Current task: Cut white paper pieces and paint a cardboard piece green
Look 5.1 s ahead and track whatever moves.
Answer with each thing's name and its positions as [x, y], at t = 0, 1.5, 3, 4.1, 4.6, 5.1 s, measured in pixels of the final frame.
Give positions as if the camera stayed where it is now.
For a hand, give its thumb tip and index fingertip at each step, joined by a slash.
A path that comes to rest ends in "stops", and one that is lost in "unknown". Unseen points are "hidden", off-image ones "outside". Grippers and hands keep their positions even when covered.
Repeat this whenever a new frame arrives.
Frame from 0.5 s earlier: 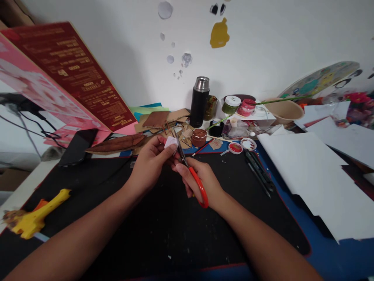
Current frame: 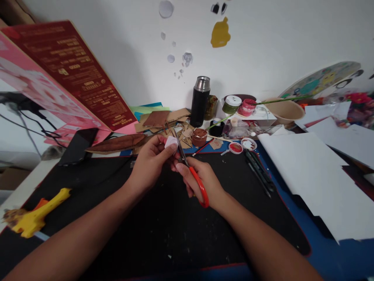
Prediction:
left hand: [180, 145]/[171, 147] [176, 140]/[166, 143] stops

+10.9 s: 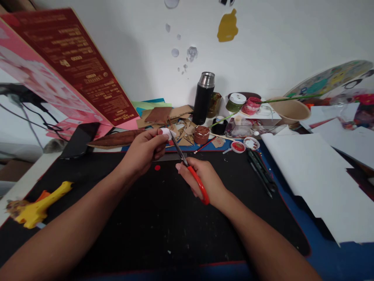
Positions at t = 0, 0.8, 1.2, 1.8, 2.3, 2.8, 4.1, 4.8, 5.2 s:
red and yellow handled scissors: [189, 166] [189, 167] [188, 167] [188, 167] [187, 168] [187, 168] [188, 165] [182, 168] [182, 169]
right hand: [175, 166]/[185, 177] [176, 168]/[183, 177] [176, 168]/[183, 177] [175, 169]/[184, 178] [175, 169]/[183, 178] [175, 170]/[185, 179] [175, 168]/[181, 175] [163, 188]/[173, 175] [165, 190]/[171, 176]

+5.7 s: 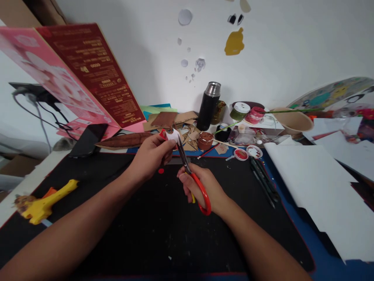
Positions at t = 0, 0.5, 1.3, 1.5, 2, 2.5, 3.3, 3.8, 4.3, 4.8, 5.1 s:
small white and red paper piece: [172, 136] [173, 137] [176, 142] [178, 144] [177, 143] [176, 143] [174, 140] stops
left hand: [178, 141]/[170, 149] [180, 142]/[173, 150] [185, 149]/[178, 156] [187, 150]/[180, 159] [185, 149]/[176, 155] [183, 148]/[177, 154] [181, 147]/[175, 149] stops
right hand: [176, 174]/[179, 178] [178, 172]/[178, 178] [180, 169]/[181, 177] [181, 168]/[184, 179] [180, 170]/[184, 179] [178, 171]/[185, 180] [179, 171]/[186, 182] [178, 171]/[186, 181] [179, 172]/[188, 182] [178, 173]/[187, 182] [177, 173]/[184, 181]

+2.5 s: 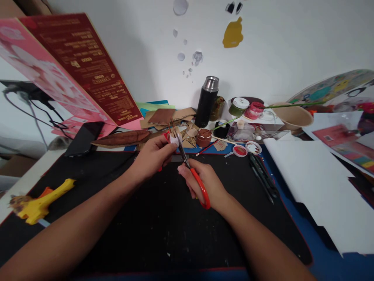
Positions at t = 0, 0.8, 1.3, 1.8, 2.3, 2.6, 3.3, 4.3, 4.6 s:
right hand: [175, 169]/[183, 178] [176, 169]/[184, 179] [176, 169]/[184, 178] [176, 169]/[186, 180] [176, 170]/[185, 179] [175, 170]/[182, 179] [172, 177]/[176, 177] [174, 171]/[180, 179] [174, 171]/[181, 179]

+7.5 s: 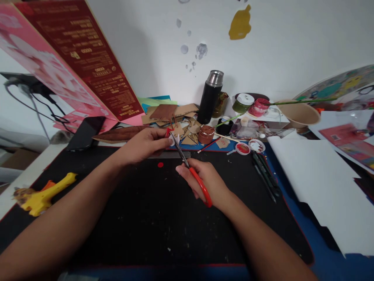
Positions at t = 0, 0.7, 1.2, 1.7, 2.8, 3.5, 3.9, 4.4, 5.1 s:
left hand: [177, 142]/[169, 149] [180, 137]/[171, 148] [179, 139]/[171, 147] [177, 138]/[168, 148] [175, 139]/[167, 146] [178, 141]/[168, 148] [176, 138]/[166, 145] [174, 137]/[165, 142] [177, 139]/[169, 144]

